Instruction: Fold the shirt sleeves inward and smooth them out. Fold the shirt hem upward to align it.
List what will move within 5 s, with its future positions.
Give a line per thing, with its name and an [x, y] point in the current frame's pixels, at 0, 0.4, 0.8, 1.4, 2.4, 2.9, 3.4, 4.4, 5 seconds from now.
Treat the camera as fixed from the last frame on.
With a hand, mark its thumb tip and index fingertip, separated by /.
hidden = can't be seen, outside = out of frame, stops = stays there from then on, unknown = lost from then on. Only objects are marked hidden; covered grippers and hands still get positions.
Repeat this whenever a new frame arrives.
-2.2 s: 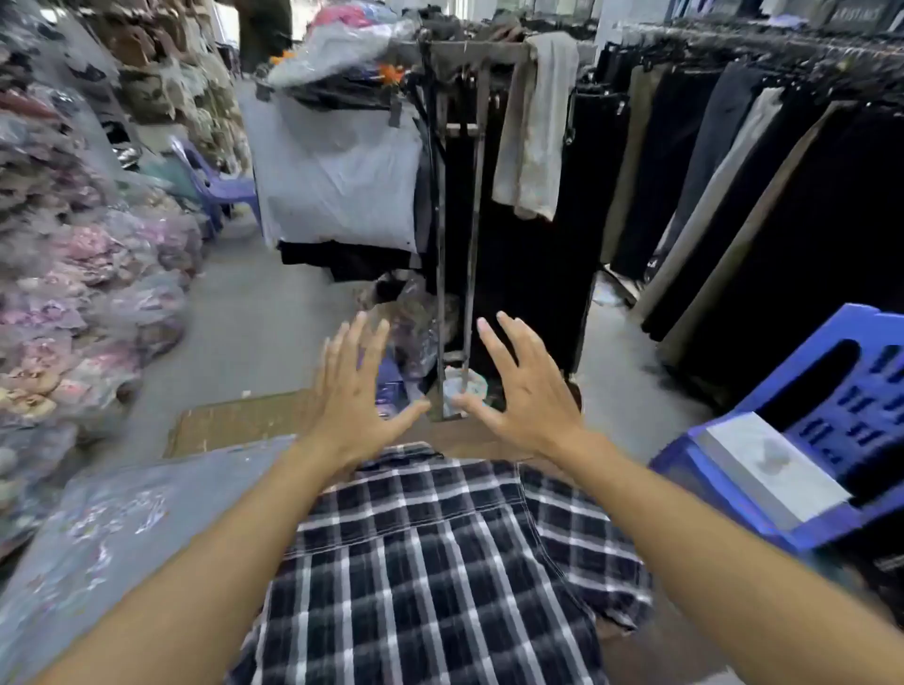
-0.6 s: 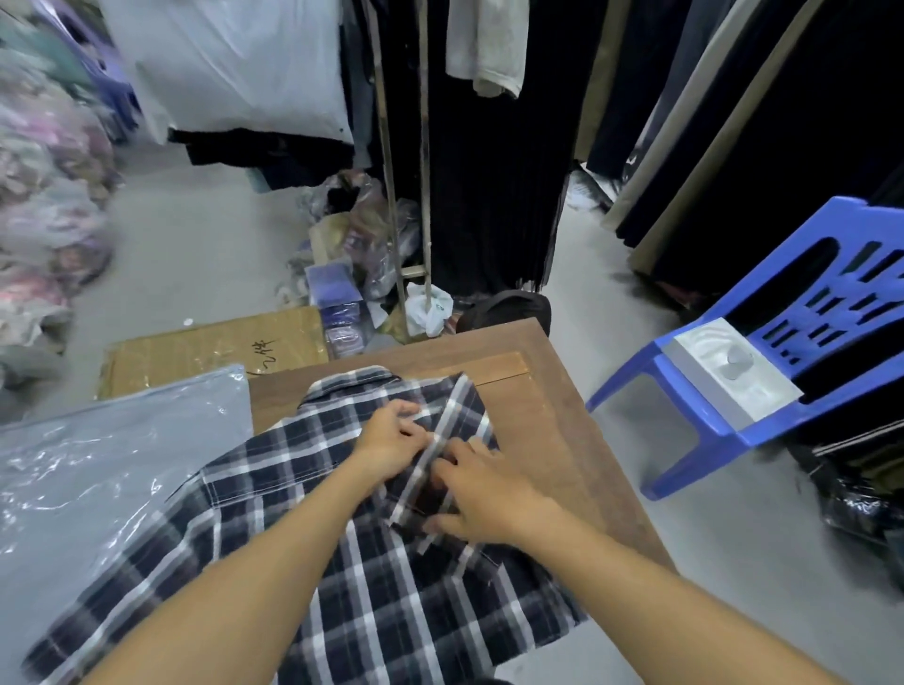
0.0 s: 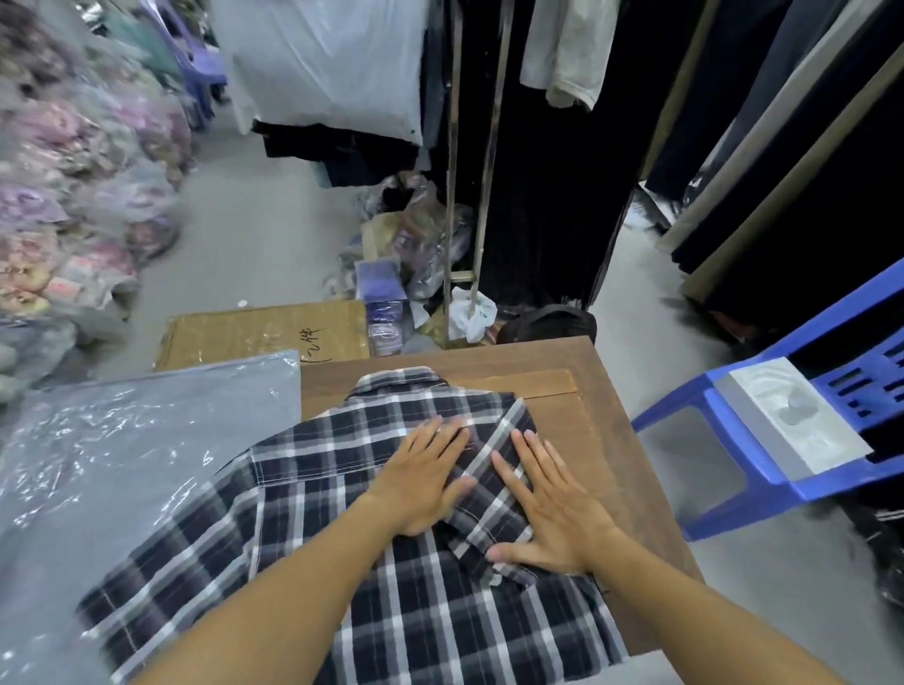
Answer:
black and white plaid shirt: [417, 565] [384, 579] [379, 580] [388, 589] [409, 574] [408, 546] [388, 435] [418, 534] [422, 433]
left hand: [474, 473]/[465, 422] [210, 468]/[194, 458] [148, 560]/[114, 568] [313, 499]/[296, 486] [273, 462]/[236, 432] [273, 388]/[268, 386] [267, 288]/[259, 280] [300, 448]/[275, 469] [307, 333]/[326, 347]
right hand: [485, 549]/[500, 447] [367, 531]/[373, 452] [247, 621]/[250, 474] [306, 560]/[283, 471] [513, 406]/[519, 391] [516, 344]/[515, 352] [513, 249]/[510, 251] [513, 443]/[514, 425] [493, 343]/[488, 329]

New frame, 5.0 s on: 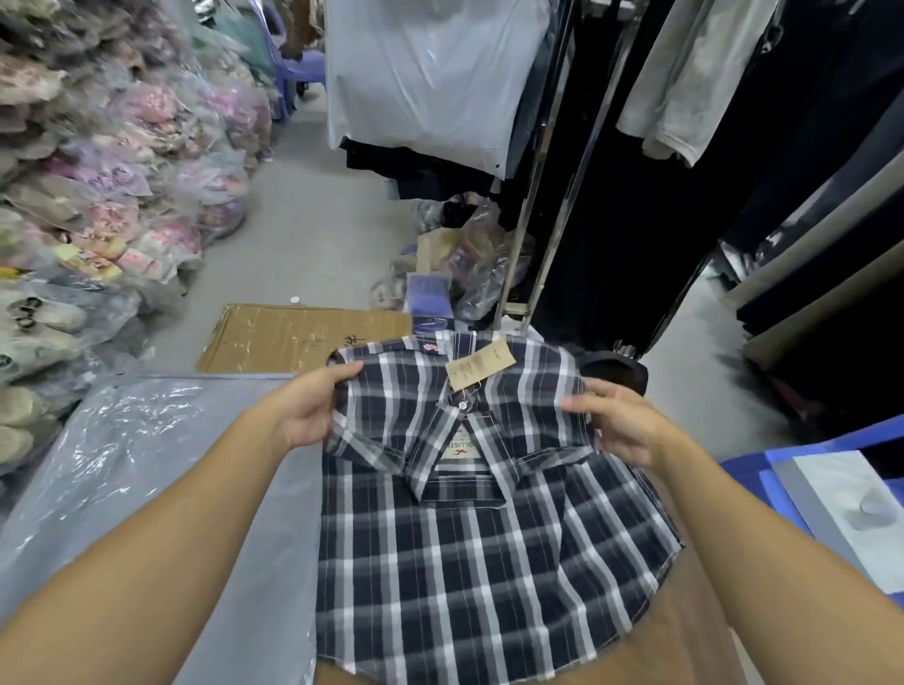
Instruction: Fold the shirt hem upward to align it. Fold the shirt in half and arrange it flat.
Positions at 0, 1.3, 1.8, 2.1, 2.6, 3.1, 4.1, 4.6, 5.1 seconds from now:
black and white plaid shirt: [473, 501] [473, 572] [466, 565] [469, 555] [469, 542] [474, 553] [478, 573] [402, 554] [390, 548]
left hand: [367, 369]/[383, 384] [359, 527]/[353, 536] [354, 509]/[335, 517] [350, 427]/[313, 444] [422, 452]/[397, 402] [490, 546]/[476, 433] [476, 591]/[476, 449] [362, 425]/[404, 463] [353, 446]/[364, 457]
right hand: [558, 411]/[552, 391] [612, 582]/[612, 567] [615, 616]/[604, 580] [600, 456]/[629, 476] [532, 454]/[550, 411] [594, 465]/[619, 452] [536, 501]/[558, 493] [365, 492]/[372, 486] [301, 641]/[307, 590]

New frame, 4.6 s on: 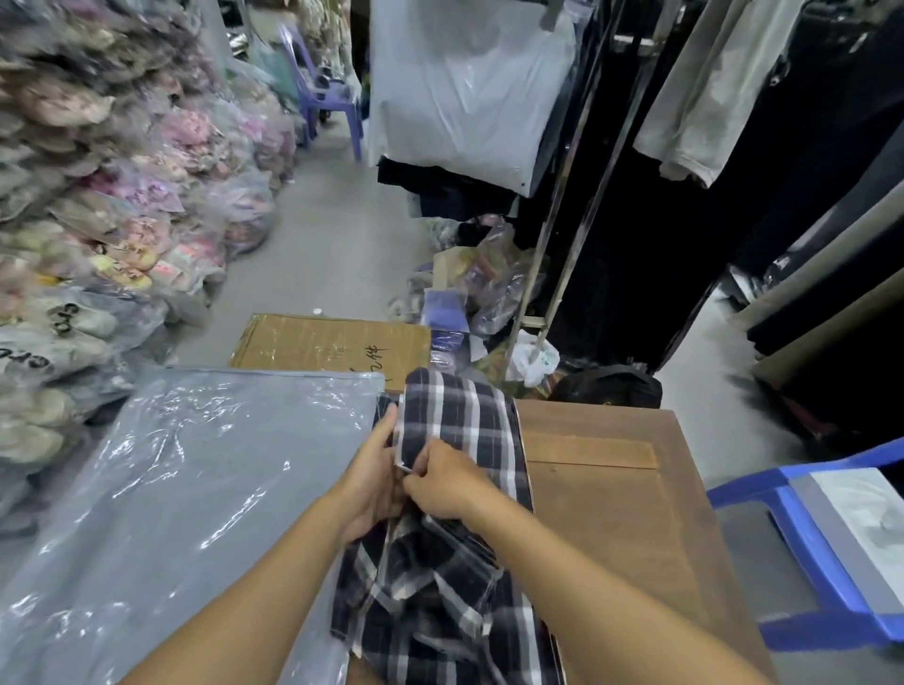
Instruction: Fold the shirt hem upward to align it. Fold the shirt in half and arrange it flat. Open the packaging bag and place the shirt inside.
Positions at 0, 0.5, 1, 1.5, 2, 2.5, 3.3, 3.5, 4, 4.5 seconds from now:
black and white plaid shirt: [449, 530] [440, 528] [437, 539] [438, 546] [433, 546] [429, 540] [576, 526] [580, 527] [593, 517] [593, 517]
left hand: [407, 413]/[442, 453] [393, 436]/[402, 448] [437, 450]/[431, 406] [439, 456]/[428, 409] [426, 418]/[420, 397] [406, 399]/[408, 389] [473, 554]/[453, 540] [475, 534]/[450, 544] [333, 411]/[296, 381] [345, 466]/[321, 407]
right hand: [409, 476]/[414, 472] [356, 608]/[354, 567] [453, 441]/[465, 399] [445, 501]/[460, 445] [474, 548]/[481, 510] [493, 562]/[511, 542] [625, 454]/[593, 433] [620, 462]/[592, 439] [487, 454]/[481, 444] [350, 403]/[359, 389]

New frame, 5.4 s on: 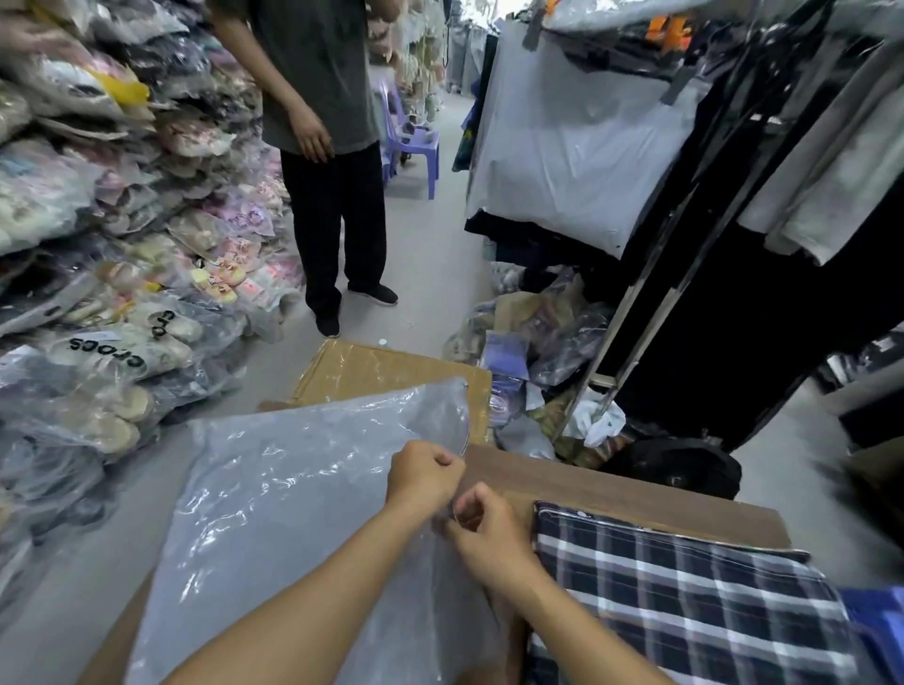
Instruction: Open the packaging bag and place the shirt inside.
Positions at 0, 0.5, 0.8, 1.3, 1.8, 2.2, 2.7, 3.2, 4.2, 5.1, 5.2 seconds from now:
black and white plaid shirt: [685, 607] [685, 607] [685, 607] [685, 607] [685, 607] [685, 607] [684, 627] [616, 616] [580, 610] [484, 583] [476, 582]
translucent plastic zip bag: [318, 537] [346, 549] [360, 535] [350, 509] [349, 517] [339, 527] [338, 531] [338, 530] [344, 538] [360, 531] [363, 531]
left hand: [454, 468]/[458, 480] [467, 492]/[463, 488] [421, 426]/[432, 424] [444, 440]/[448, 440] [429, 514]/[456, 495] [464, 512]/[470, 497] [461, 521]/[467, 510] [466, 526]/[478, 505] [486, 546]/[498, 520] [502, 548]/[509, 509] [507, 555]/[516, 511]
right hand: [439, 524]/[458, 522] [490, 504]/[494, 512] [520, 521]/[527, 531] [469, 524]/[483, 518] [445, 623]/[464, 500] [453, 599]/[460, 516] [550, 585]/[523, 560] [498, 553]/[491, 550] [560, 526]/[559, 498] [587, 543]/[587, 514] [574, 531]/[571, 521]

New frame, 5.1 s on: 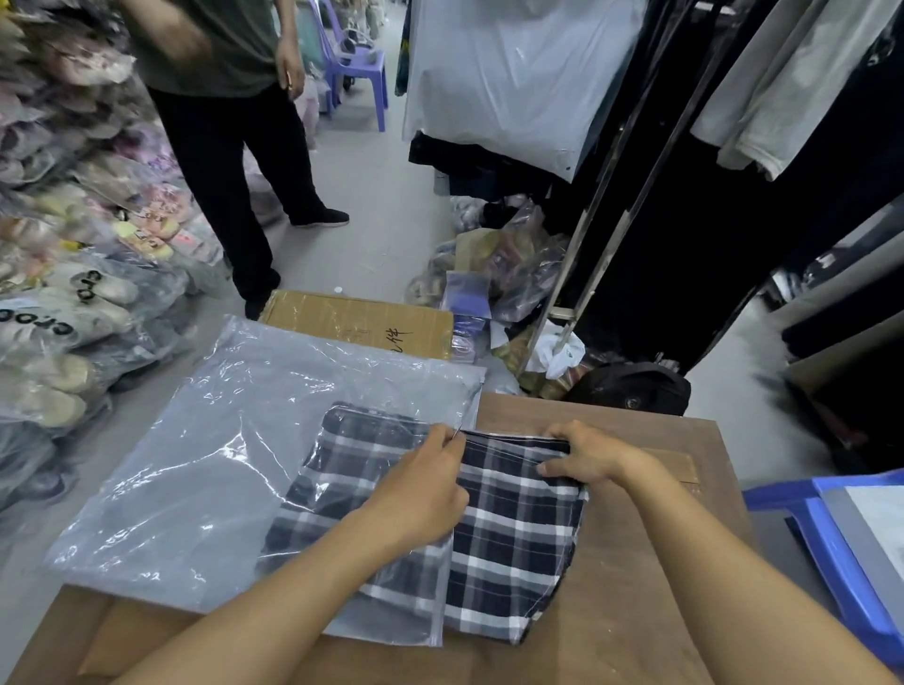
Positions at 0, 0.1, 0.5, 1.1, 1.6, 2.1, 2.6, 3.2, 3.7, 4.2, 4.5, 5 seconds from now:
black and white plaid shirt: [431, 516] [419, 516] [341, 515] [321, 520] [321, 520] [321, 520] [352, 494] [377, 496] [375, 506] [392, 510] [447, 505] [464, 494]
translucent plastic zip bag: [290, 480] [291, 480] [295, 492] [293, 501] [314, 507] [333, 503] [352, 486] [375, 480] [379, 487] [406, 494] [460, 496] [473, 476]
left hand: [450, 481]/[458, 443] [455, 487]/[465, 445] [467, 488]/[477, 437] [471, 502]/[480, 464] [493, 415]/[503, 407] [507, 372]/[506, 380] [494, 327]/[486, 342] [503, 327]/[506, 340] [514, 336]/[512, 350] [530, 345]/[522, 329] [446, 457]/[427, 396] [445, 505]/[436, 394]
right hand: [536, 467]/[539, 441] [525, 458]/[522, 449] [469, 440]/[479, 422] [496, 424]/[490, 429] [504, 398]/[503, 398] [509, 376]/[510, 390] [497, 422]/[505, 435] [531, 550]/[536, 553] [540, 642]/[546, 641] [544, 471]/[558, 489] [582, 459]/[599, 443] [515, 481]/[544, 426]

